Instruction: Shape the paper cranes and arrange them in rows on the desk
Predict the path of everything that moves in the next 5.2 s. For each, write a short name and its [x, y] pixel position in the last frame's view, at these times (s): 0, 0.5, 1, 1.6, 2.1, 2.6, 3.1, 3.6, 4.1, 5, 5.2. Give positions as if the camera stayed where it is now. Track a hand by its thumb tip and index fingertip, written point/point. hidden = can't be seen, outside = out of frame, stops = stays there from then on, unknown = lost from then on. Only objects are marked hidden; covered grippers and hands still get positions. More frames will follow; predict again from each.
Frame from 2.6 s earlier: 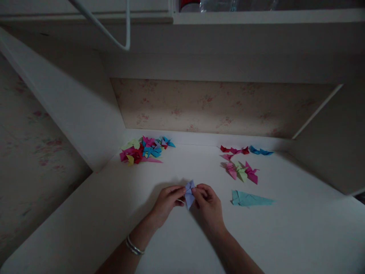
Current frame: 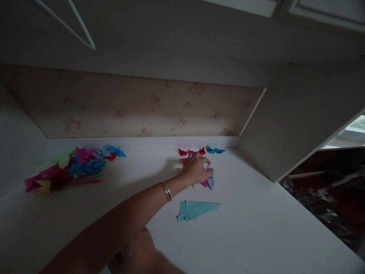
lavender paper crane: hidden hidden hidden hidden hidden hidden hidden [100, 158] [96, 161] [122, 208] [121, 210]
left hand: [211, 172]/[209, 166] [123, 203]/[125, 201] [116, 225]/[123, 224] [116, 226]/[125, 224] [117, 226]/[125, 223] [118, 220]/[126, 220] [120, 220]/[130, 216] [122, 216]/[129, 219] [122, 215]/[129, 217] [116, 213]/[125, 212] [116, 216]/[122, 220]

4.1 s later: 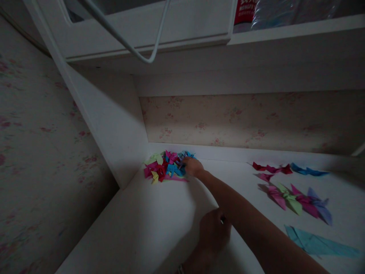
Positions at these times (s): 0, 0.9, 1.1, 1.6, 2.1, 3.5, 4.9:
lavender paper crane: [184, 161] [234, 210] [233, 211] [235, 213] stops
left hand: [227, 217]/[230, 221] [233, 213]/[233, 215] [232, 216]/[232, 222] [232, 218]/[231, 230] [234, 220]/[231, 232] [236, 222]/[236, 232] [237, 222]/[236, 235]
right hand: [188, 168]/[181, 164] [243, 221]/[238, 217] [241, 222]/[238, 218] [249, 220]/[241, 220] [246, 219]/[239, 220] [247, 218]/[237, 215] [244, 217]/[236, 217]

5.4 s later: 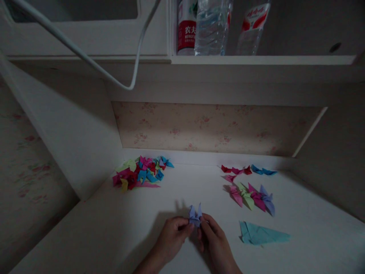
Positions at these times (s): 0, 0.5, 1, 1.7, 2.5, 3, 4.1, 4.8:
lavender paper crane: [195, 218] [195, 218] [195, 217] [199, 220] [299, 205] [284, 201] [280, 207] [280, 207]
left hand: [194, 224]/[192, 238] [194, 224]/[192, 238] [194, 224]/[190, 237] [196, 224]/[191, 237] [196, 225]/[196, 233] [195, 224]/[194, 233] [194, 226]/[194, 235] [183, 231]/[192, 225]
right hand: [201, 218]/[195, 220] [200, 218]/[194, 219] [200, 217]/[195, 220] [203, 217]/[200, 220] [298, 207]/[297, 207] [287, 202]/[286, 204] unknown

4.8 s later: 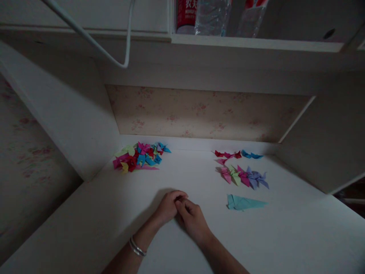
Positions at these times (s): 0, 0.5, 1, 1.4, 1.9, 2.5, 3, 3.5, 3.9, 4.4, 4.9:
left hand: [180, 201]/[187, 197] [180, 202]/[186, 201] [180, 201]/[184, 202] [180, 201]/[183, 201] [180, 202]/[185, 202] [180, 200]/[186, 201] [181, 200]/[186, 201] [181, 200]/[186, 201] [180, 200]/[186, 201] [181, 200]/[186, 201] [174, 189]/[178, 189]

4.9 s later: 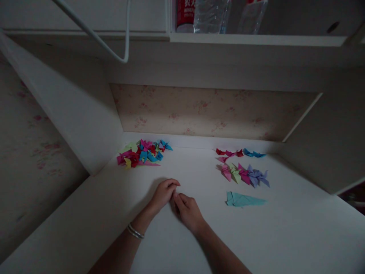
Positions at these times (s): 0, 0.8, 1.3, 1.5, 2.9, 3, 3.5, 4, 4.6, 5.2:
blue paper boat: [159, 156] [161, 154] [171, 162] [182, 183] [182, 184] [181, 183] [178, 183] [179, 183] stops
left hand: [174, 185]/[178, 185] [161, 159]/[161, 159] [166, 165]/[166, 163] [174, 183]/[171, 177] [176, 185]/[176, 190] [176, 185]/[176, 190] [173, 184]/[174, 186] [174, 184]/[174, 187] [174, 184]/[175, 187] [175, 184]/[175, 184]
right hand: [176, 193]/[177, 208] [175, 193]/[176, 209] [180, 188]/[179, 196] [188, 183]/[186, 180] [189, 183]/[186, 185] [188, 183]/[185, 185] [184, 187]/[183, 191] [186, 186]/[185, 192] [186, 187]/[186, 193] [186, 189]/[185, 195]

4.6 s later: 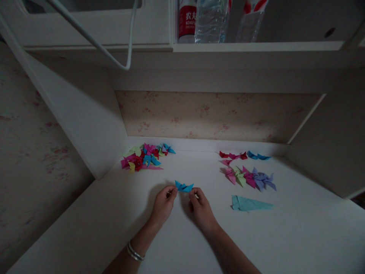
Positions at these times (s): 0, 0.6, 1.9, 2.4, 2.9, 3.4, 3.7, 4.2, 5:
blue paper boat: [184, 187] [185, 189] [241, 159] [239, 162] stops
left hand: [178, 188]/[179, 191] [179, 188]/[179, 188] [237, 158]/[237, 158] [233, 160]/[234, 159] [234, 160]/[232, 159] [203, 188]/[204, 191] [195, 198]/[197, 203] [194, 201]/[197, 207] [193, 200]/[196, 205]
right hand: [190, 191]/[190, 197] [191, 193]/[190, 199] [194, 215]/[193, 218] [192, 218]/[190, 218] [194, 218]/[193, 220] [198, 209]/[198, 218] [197, 206]/[195, 216] [196, 205]/[191, 210] [195, 210]/[192, 216]

